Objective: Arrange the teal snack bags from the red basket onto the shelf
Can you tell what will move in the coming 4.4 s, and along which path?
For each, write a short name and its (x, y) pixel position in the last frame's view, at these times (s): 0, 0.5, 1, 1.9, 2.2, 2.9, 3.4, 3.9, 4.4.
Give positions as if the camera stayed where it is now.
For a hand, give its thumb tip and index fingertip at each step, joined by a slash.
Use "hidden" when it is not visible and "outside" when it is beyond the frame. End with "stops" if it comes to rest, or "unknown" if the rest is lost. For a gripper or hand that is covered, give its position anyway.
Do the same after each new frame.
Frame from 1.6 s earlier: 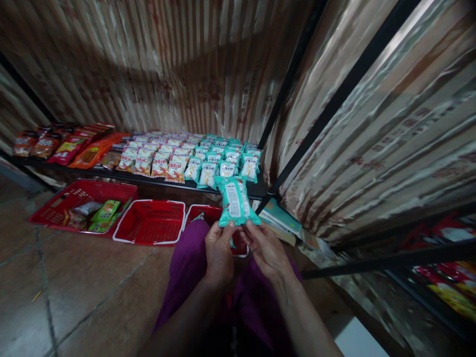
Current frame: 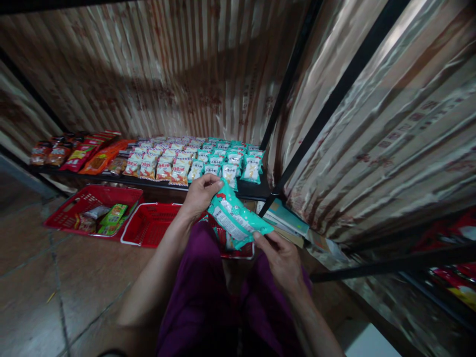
teal snack bag: (236, 216) (238, 218) (243, 221) (232, 224) (238, 226) (245, 224) (246, 219) stops
left hand: (228, 184)/(222, 185) (231, 183)/(225, 187) (229, 189)/(228, 193) (223, 202)/(222, 204) (226, 204)/(222, 203) (232, 197)/(227, 201) (234, 189)/(226, 197) (230, 187)/(224, 194) (233, 190)/(230, 192)
right hand: (254, 233)/(251, 232) (265, 228)/(267, 224) (273, 229)/(272, 231) (238, 249)/(243, 221) (242, 244)/(247, 219) (257, 231)/(256, 221) (261, 226)/(256, 221) (251, 235)/(254, 223) (252, 238)/(258, 221)

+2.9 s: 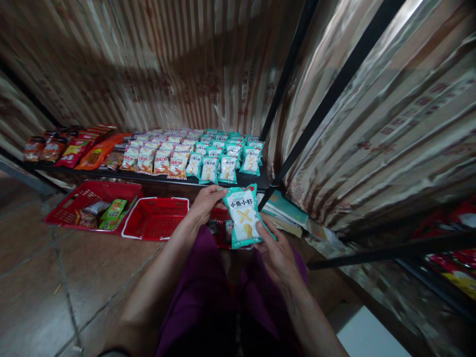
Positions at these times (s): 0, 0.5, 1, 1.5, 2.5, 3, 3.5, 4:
teal snack bag: (245, 216) (246, 212) (245, 208) (245, 211) (240, 215) (247, 213) (254, 208) (251, 209)
left hand: (231, 190)/(226, 194) (233, 182)/(225, 190) (229, 179)/(223, 187) (232, 183)/(229, 185) (231, 184)/(229, 186) (234, 181)/(233, 182) (251, 206)/(247, 200) (252, 211)/(247, 204)
right hand: (256, 223)/(255, 213) (261, 218)/(256, 213) (250, 227)/(253, 215) (251, 230)/(258, 213) (250, 233)/(253, 214) (261, 225)/(259, 219) stops

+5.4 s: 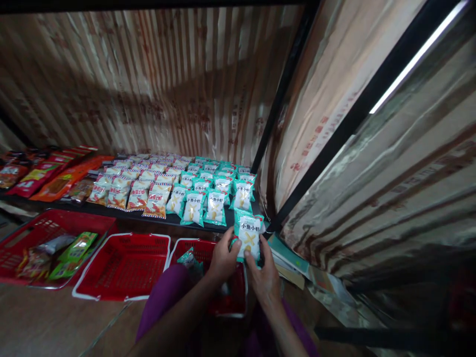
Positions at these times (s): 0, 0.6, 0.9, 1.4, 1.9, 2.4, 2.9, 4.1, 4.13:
teal snack bag: (250, 236) (247, 204) (247, 204) (247, 207) (247, 206) stops
left hand: (241, 243)/(237, 227) (242, 220)/(241, 206) (243, 220)/(242, 208) (245, 224)/(241, 209) (245, 223)/(240, 207) (248, 218)/(238, 203) (249, 217)/(239, 203) (244, 217)/(240, 204) (244, 218)/(240, 204)
right hand: (249, 249)/(260, 235) (247, 214)/(255, 204) (247, 215)/(254, 205) (246, 214)/(255, 205) (246, 213)/(257, 204) (247, 208)/(256, 202) (251, 206)/(260, 199) (248, 213)/(263, 204) (248, 214)/(263, 204)

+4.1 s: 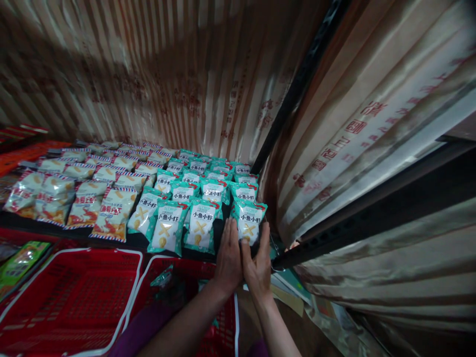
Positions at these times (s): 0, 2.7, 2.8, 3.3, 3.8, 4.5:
teal snack bag: (214, 323) (201, 305) (192, 316) outside hidden hidden
left hand: (239, 242)/(235, 221) (202, 293)/(200, 290) (198, 296)/(199, 291) outside unknown
right hand: (246, 239)/(267, 224) (216, 298)/(213, 290) (224, 303)/(223, 288) outside unknown

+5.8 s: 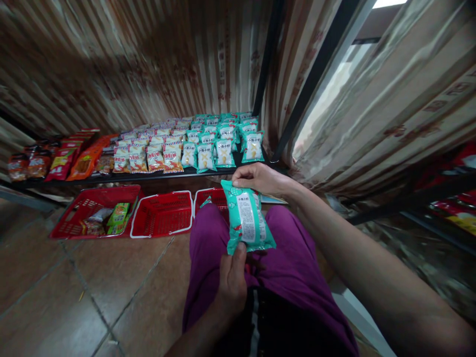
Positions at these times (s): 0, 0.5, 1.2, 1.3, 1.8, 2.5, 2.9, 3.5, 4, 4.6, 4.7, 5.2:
teal snack bag: (246, 216) (224, 207) (226, 206) (227, 204) (226, 205) (229, 206) (230, 210) (233, 220) (234, 218) (234, 209) stops
left hand: (243, 247)/(248, 249) (231, 230)/(242, 239) (240, 228)/(251, 243) (234, 226)/(247, 243) (227, 216)/(226, 209) (228, 219)/(226, 209) (209, 205)/(205, 195) (215, 191)/(210, 196) (211, 190)/(210, 197) (215, 196)/(209, 195) stops
right hand: (230, 185)/(235, 189) (255, 199)/(251, 201) (244, 215)/(245, 210) (245, 214)/(246, 209) (246, 217)/(245, 208) (252, 215)/(248, 208) (255, 216)/(251, 209) (258, 220)/(252, 213) (260, 216)/(255, 209) (255, 213)/(254, 203) (253, 216)/(253, 202) (253, 217)/(256, 199)

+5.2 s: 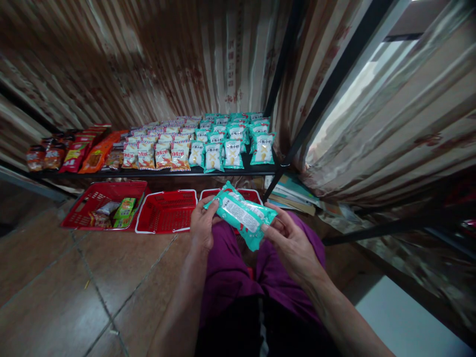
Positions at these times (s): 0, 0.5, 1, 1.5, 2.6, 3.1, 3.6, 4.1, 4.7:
teal snack bag: (240, 213) (238, 214) (233, 214) (244, 214) (250, 205) (251, 203) (250, 206) (253, 204) (246, 209)
left hand: (220, 199)/(215, 198) (220, 199)/(213, 198) (216, 199)/(210, 199) (213, 194)/(221, 199) (225, 190)/(223, 192) (234, 184)/(230, 184) (238, 180)/(232, 188) (250, 192)/(243, 190) (235, 193)/(235, 191)
right hand: (263, 223)/(265, 204) (262, 228)/(260, 207) (246, 249)/(240, 223) (260, 231)/(258, 210) (266, 207)/(261, 209) (266, 212)/(260, 213) (266, 215)/(260, 216) (269, 214)/(262, 213) (254, 233)/(260, 213)

